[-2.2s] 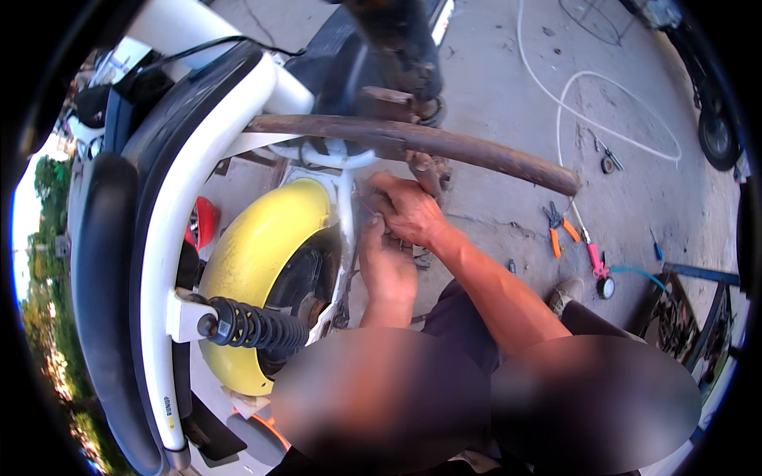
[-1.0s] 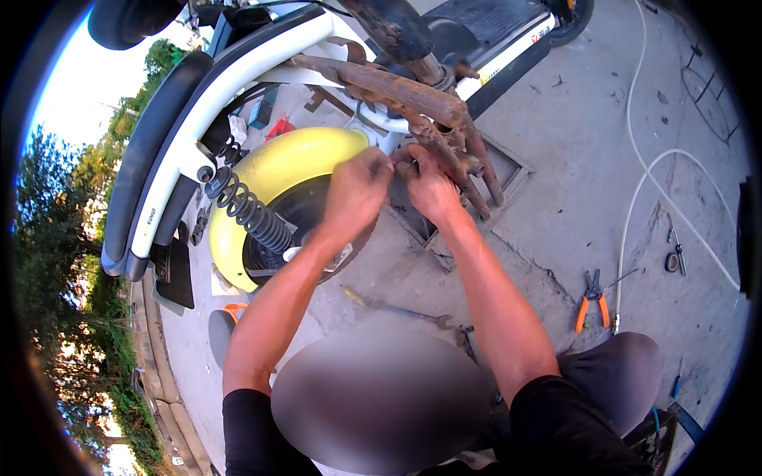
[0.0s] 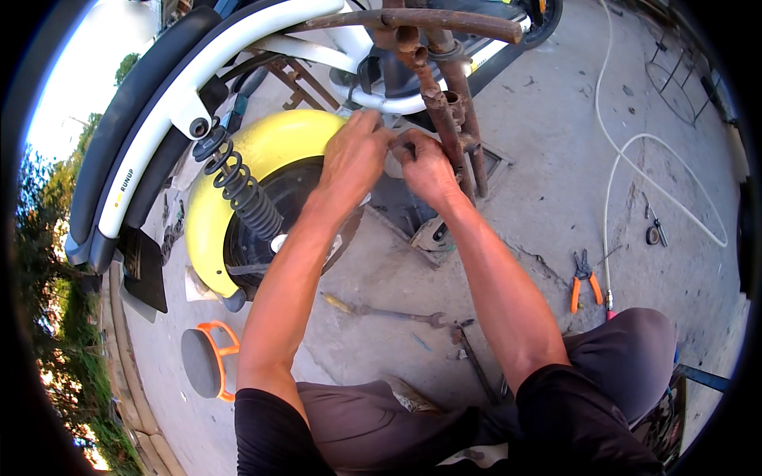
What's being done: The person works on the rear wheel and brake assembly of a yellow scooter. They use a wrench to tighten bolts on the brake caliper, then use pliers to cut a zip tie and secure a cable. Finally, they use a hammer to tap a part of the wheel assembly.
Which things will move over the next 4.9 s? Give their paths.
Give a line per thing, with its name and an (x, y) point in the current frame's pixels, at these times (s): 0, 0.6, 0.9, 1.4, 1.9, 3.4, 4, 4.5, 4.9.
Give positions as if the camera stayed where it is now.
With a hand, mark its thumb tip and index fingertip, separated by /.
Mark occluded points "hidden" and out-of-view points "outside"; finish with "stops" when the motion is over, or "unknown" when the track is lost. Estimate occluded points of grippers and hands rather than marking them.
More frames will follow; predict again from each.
left hand: (382, 148)/(389, 136) (385, 146)/(384, 138) (385, 148)/(383, 141) (374, 143)/(373, 136) (374, 147)/(376, 144) (382, 137)/(383, 129) (385, 145)/(388, 132) (382, 146)/(386, 133) (388, 149)/(381, 142)
right hand: (400, 154)/(400, 147) (404, 150)/(403, 143) (398, 150)/(397, 137) (398, 147)/(401, 144) (402, 139)/(410, 133) (398, 142)/(397, 129) (396, 141)/(396, 140) stops

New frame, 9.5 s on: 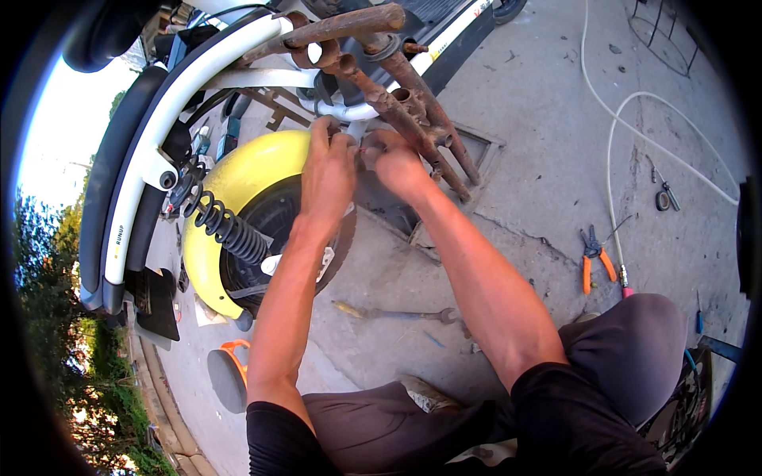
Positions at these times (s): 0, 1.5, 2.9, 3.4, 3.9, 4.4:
left hand: (354, 153)/(352, 142) (357, 153)/(354, 147) (342, 178)/(333, 175) (351, 320)/(343, 318) (345, 297)/(350, 300) (314, 261)/(332, 264)
right hand: (369, 152)/(367, 147) (368, 145)/(381, 117) (412, 245)/(419, 208) (413, 218)/(424, 186) (353, 248)/(353, 246) (354, 240)/(359, 247)

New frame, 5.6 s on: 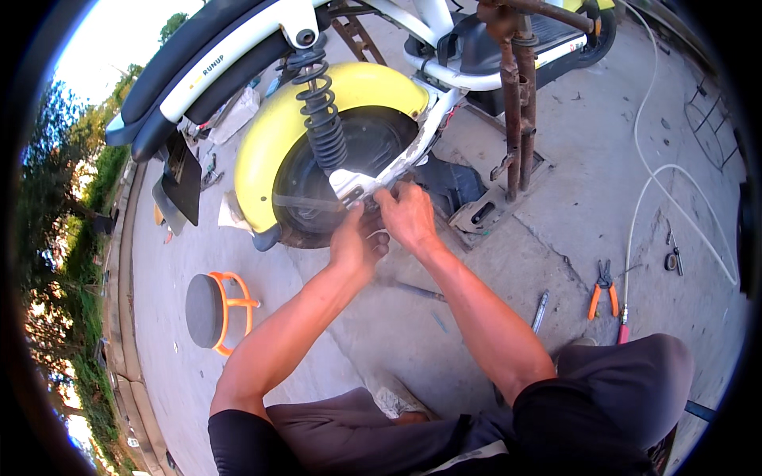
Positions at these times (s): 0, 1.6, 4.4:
left hand: (365, 204)/(376, 212) (368, 205)/(384, 212) (276, 349)/(275, 348)
right hand: (380, 192)/(390, 204) (406, 178)/(399, 196) outside

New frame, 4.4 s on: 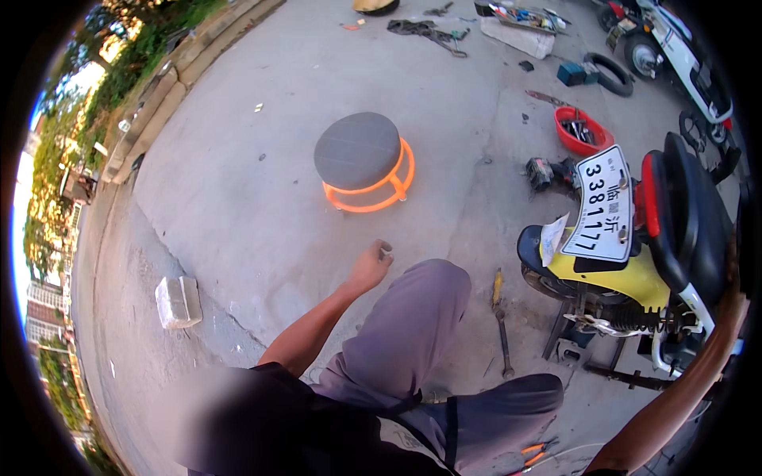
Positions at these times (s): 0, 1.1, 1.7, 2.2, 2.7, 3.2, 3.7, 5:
orange stool with gray seat: (364, 162) (395, 93) (410, 75) (408, 73) (409, 65) (409, 65) (409, 65) hidden
black scooter rear wheel: (569, 283) (569, 283) (569, 283) (569, 283) (569, 283) (569, 283) (569, 283) (586, 295)
left hand: (391, 258)/(387, 251) (404, 97)/(400, 90) (415, 69)/(411, 62) (413, 72)/(415, 63) (531, 108)/(538, 110) (590, 206)/(595, 213) (573, 265)/(586, 270) (579, 262)/(590, 262)

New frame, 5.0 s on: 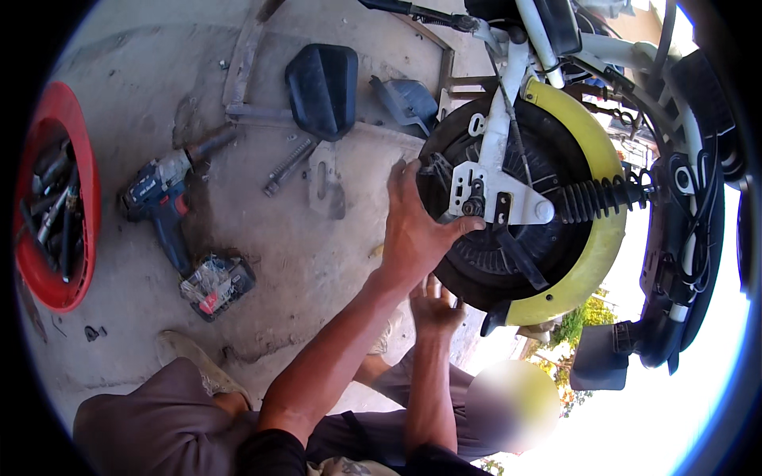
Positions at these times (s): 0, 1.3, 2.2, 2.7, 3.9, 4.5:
left hand: (474, 221)/(427, 160) (473, 213)/(453, 131) (485, 212)/(460, 182) (483, 226)/(464, 176) (483, 212)/(472, 181) (459, 157)/(448, 135)
right hand: (464, 284)/(447, 264) (490, 261)/(471, 233) (473, 263)/(450, 237) (474, 263)/(452, 242) (467, 254)/(449, 233) (461, 257)/(446, 235)

